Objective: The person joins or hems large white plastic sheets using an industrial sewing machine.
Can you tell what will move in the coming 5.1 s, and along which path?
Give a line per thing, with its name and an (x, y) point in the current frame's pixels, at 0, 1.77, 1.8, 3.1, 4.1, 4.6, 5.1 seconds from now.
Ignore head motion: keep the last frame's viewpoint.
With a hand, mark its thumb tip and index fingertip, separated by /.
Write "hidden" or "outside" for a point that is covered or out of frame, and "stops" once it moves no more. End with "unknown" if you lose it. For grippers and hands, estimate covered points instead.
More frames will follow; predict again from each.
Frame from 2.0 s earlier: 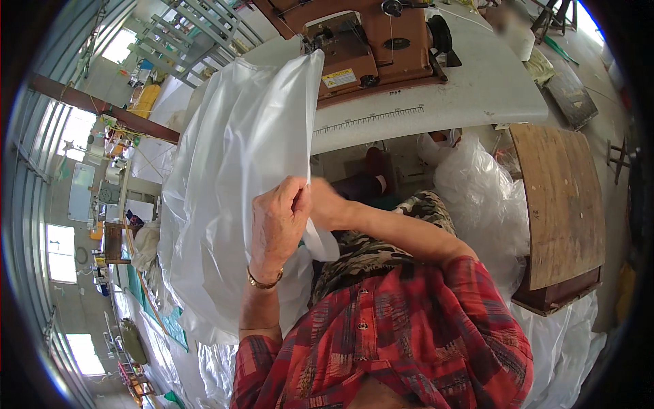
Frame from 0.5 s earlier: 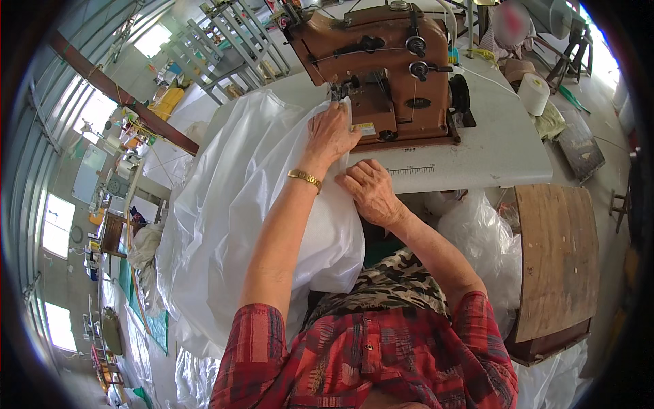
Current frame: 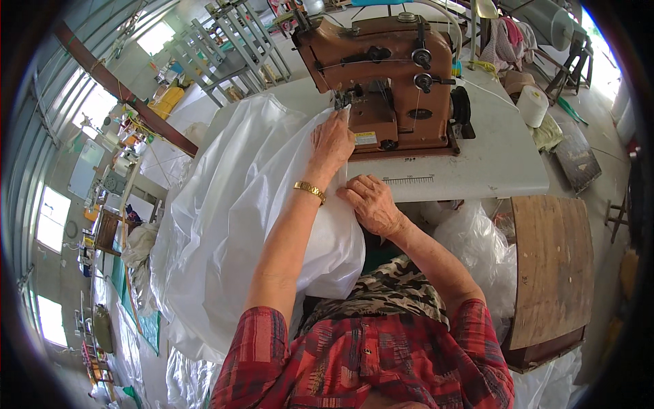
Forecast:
large white plastic sheet: (250, 215) (257, 236) (258, 237) (260, 242) (260, 243) (256, 241) (257, 232)
left hand: (345, 130)/(344, 115) (347, 132)/(350, 114) (347, 132)/(350, 114) (349, 134)/(340, 120) (354, 135)/(344, 121) (352, 135)/(343, 120) (351, 146)/(337, 125)
right hand: (350, 205)/(343, 194) (372, 134)/(356, 107) (374, 133)/(356, 106) (373, 127)/(354, 107) (368, 127)/(350, 107) stops

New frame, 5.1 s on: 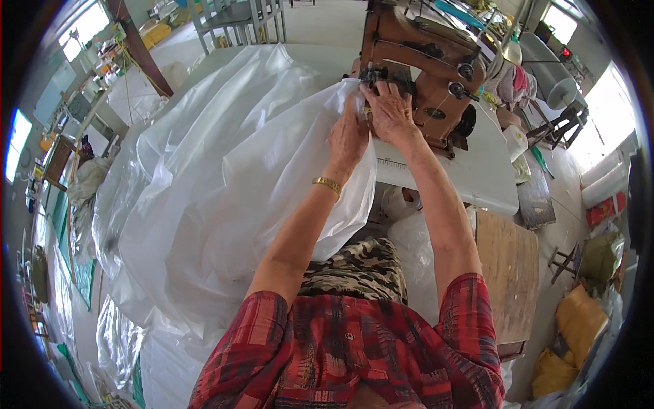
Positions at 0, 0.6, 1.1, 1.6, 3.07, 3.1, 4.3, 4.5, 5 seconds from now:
large white plastic sheet: (235, 184) (244, 179) (244, 178) (239, 177) (224, 173) (224, 171) (242, 169) (239, 169) (222, 174)
left hand: (358, 121)/(351, 97) (355, 133)/(350, 130) (347, 131)/(344, 131) (348, 132)/(345, 134) (352, 135)/(353, 123) (351, 134)/(352, 123) (353, 126)/(355, 115) (354, 124)/(355, 112) (350, 96)/(344, 99)
right hand: (377, 110)/(364, 87) (357, 161)/(363, 157) (348, 159)/(353, 159) (348, 164)/(351, 161) (371, 31)/(381, 22) (369, 23)/(379, 14) (357, 125)/(360, 101) (357, 122)/(360, 97) (371, 131)/(363, 106)

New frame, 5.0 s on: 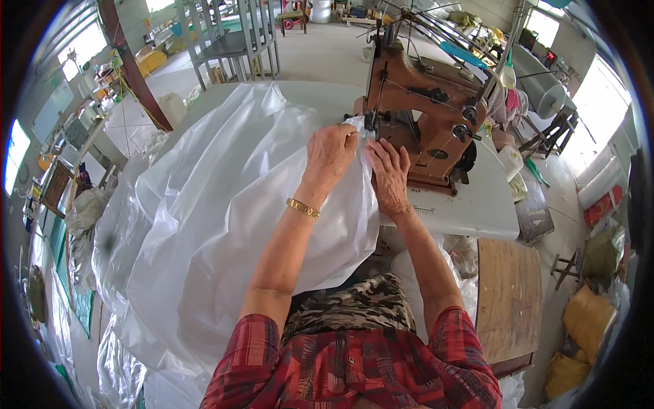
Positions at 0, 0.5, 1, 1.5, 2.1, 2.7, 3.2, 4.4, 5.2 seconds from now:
large white plastic sheet: (230, 220) (243, 225) (235, 235) (238, 239) (242, 247) (251, 248) (257, 244) (271, 260) (277, 251)
left hand: (356, 140)/(350, 142) (345, 272)/(337, 259) (262, 333)/(242, 325) (131, 271)/(110, 274) (267, 286)/(259, 284) (203, 313)/(211, 304) (278, 311)/(271, 299) (316, 302)/(312, 302) (313, 289)/(310, 297)
right hand: (376, 171)/(369, 147) (384, 203)/(389, 183) (350, 256)/(353, 251) (346, 299)/(343, 289) (364, 290)/(372, 285) (290, 329)/(282, 318) (285, 355)/(289, 347) (336, 308)/(338, 305) (322, 326)/(319, 318)

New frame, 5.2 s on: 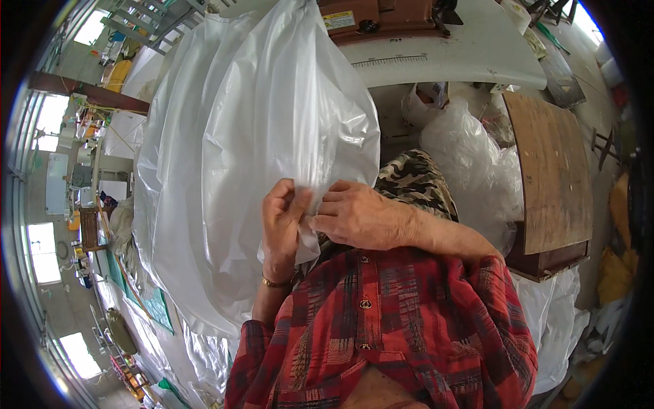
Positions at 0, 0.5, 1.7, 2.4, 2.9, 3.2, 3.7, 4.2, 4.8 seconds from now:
large white plastic sheet: (250, 158) (250, 158) (235, 161) (217, 141) (224, 167) (224, 177) (221, 187) (214, 191) (203, 189)
left hand: (305, 186)/(307, 197) (288, 186)/(291, 193) (325, 190)/(323, 191) (282, 192)/(280, 194) (314, 191)/(314, 191) (313, 195)/(310, 182) (319, 179)/(302, 167) (300, 183)/(293, 167) (301, 166)/(298, 151)
right hand: (329, 227)/(321, 219) (311, 209)/(305, 203) (335, 228)/(343, 219) (252, 162)/(241, 149) (335, 110)/(331, 107) (318, 101)/(310, 95) (319, 146)/(309, 130) (313, 138)/(310, 125) (309, 114)/(309, 86)

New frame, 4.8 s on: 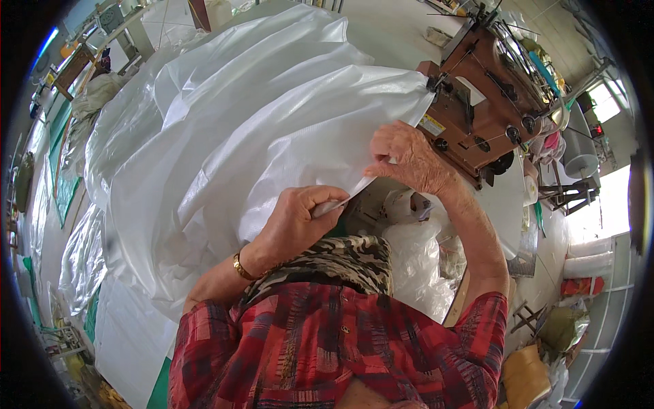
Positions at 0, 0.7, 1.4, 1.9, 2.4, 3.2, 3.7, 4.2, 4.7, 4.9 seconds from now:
large white plastic sheet: (235, 153) (243, 144) (250, 142) (251, 137) (293, 116) (305, 120) (310, 111) (312, 106) (265, 121) (272, 121)
left hand: (340, 211)/(345, 198) (327, 205)/(337, 190) (318, 203)/(330, 187) (335, 227)/(346, 215) (337, 232)/(348, 222) (359, 202)/(372, 193) (386, 153)/(393, 147) (406, 130)/(409, 111) (261, 221)/(256, 210) (273, 216)/(268, 208)
right hand: (369, 175)/(387, 157) (402, 131)/(417, 119) (430, 108)/(427, 106) (420, 107)/(425, 98) (415, 122)/(422, 102) (409, 119)/(420, 101) (408, 118)/(420, 101) (410, 117)/(423, 100) (365, 192)/(374, 179) (348, 178)/(357, 164)

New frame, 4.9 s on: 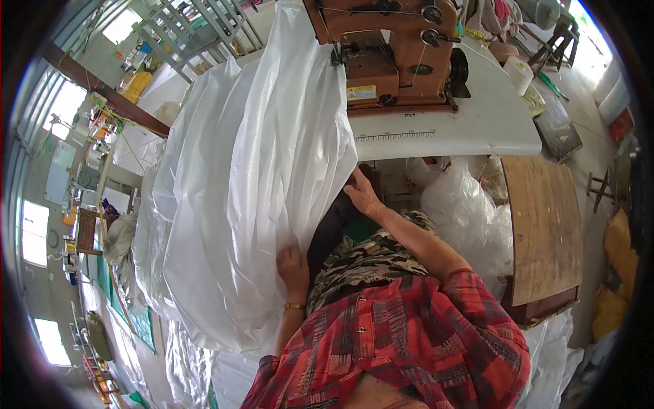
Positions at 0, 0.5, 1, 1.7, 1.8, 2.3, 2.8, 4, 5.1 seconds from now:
large white plastic sheet: (250, 184) (250, 186) (262, 184) (261, 191) (265, 192) (275, 198) (272, 205) (272, 212) (264, 198)
left hand: (303, 253)/(296, 249) (230, 283)/(235, 278) (246, 274)/(253, 271) (250, 269)/(252, 273) (257, 265)/(254, 267) (331, 258)/(324, 257) (341, 238)/(325, 236) (325, 221)/(314, 201) (336, 171)/(328, 168)
right hand: (339, 185)/(339, 168) (343, 218)/(338, 215) (388, 215)/(395, 204) (338, 263)/(332, 260) (342, 263)/(344, 258) (343, 269)/(346, 259) (329, 297)/(323, 286) (374, 192)/(393, 184) (372, 169)/(383, 157)

